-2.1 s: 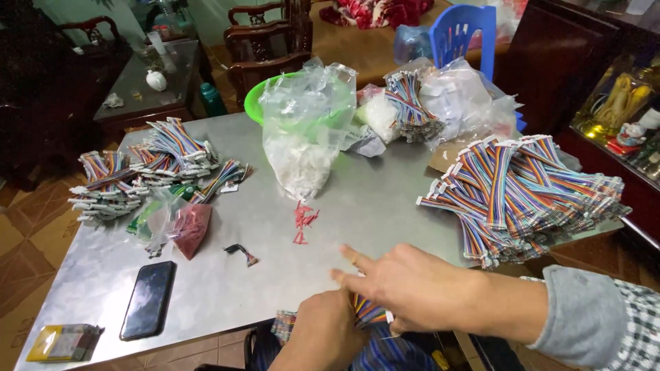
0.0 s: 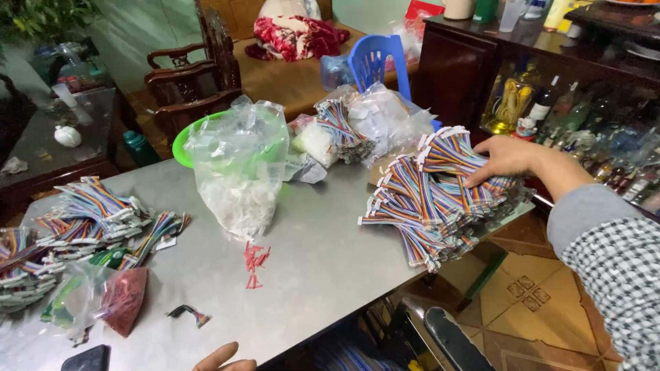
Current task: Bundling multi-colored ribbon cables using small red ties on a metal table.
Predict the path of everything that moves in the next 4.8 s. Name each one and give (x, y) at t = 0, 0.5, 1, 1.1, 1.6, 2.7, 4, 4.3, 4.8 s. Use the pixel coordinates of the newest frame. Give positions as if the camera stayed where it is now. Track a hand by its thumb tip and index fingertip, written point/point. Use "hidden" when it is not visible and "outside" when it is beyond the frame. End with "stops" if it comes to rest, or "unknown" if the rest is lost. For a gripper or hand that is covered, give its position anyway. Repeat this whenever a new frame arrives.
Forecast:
rainbow ribbon cable bundle: (466, 165) (454, 162) (439, 173) stops
rainbow ribbon cable bundle: (104, 207) (104, 207) (104, 207) (104, 207) (109, 204) (120, 205) (187, 274) (250, 346) outside
thin rubber band: hidden hidden hidden hidden hidden hidden hidden (248, 348) outside
right hand: (465, 184)/(471, 157) (458, 175)/(479, 164) (363, 224)/(367, 209) (357, 231)/(361, 216) (290, 293)/(300, 290) (281, 294)/(291, 291) (307, 281)/(310, 286) (276, 340)/(265, 313) (290, 357)/(292, 352)

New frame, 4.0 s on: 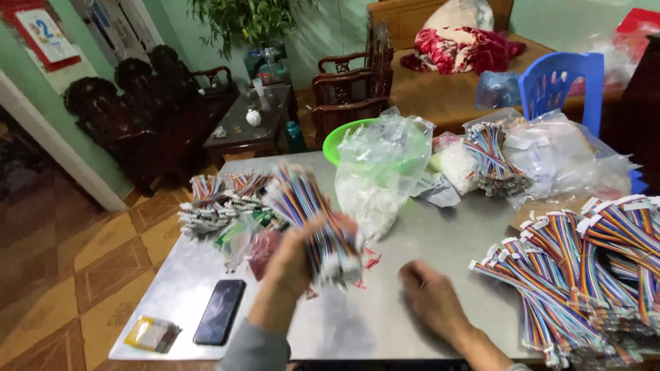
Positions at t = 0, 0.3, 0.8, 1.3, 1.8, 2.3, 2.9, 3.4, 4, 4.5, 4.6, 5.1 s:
rainbow ribbon cable bundle: (317, 227) (347, 307) (349, 341) outside outside (294, 351) (261, 304) (262, 266) (300, 281) (297, 259) (284, 258) (279, 254)
thin rubber band: hidden (345, 306) (353, 339) hidden hidden hidden (405, 207) stops
short black wire connector: (298, 259) (298, 259) (298, 259) (298, 259) (298, 259) (298, 259) (298, 259) (349, 252) (412, 244) (429, 255) (427, 256) (449, 238)
left hand: (326, 219)/(336, 216) (378, 324)/(372, 293) (378, 366)/(372, 331) outside outside (308, 368)/(325, 326) (282, 318)/(281, 301) (256, 275)/(251, 272) (292, 270)/(307, 278) (314, 263)/(312, 231) (327, 282)/(313, 235) (324, 298)/(317, 258)
right hand: (406, 274)/(407, 280) (369, 312)/(367, 285) (381, 333)/(383, 329) (407, 316)/(384, 322) (397, 297)/(377, 304) (417, 273)/(410, 272) (399, 243)/(409, 241) (341, 275)/(336, 266) (418, 252)/(407, 245) (412, 248)/(414, 263) (412, 248)/(412, 263) (446, 236)/(446, 232)

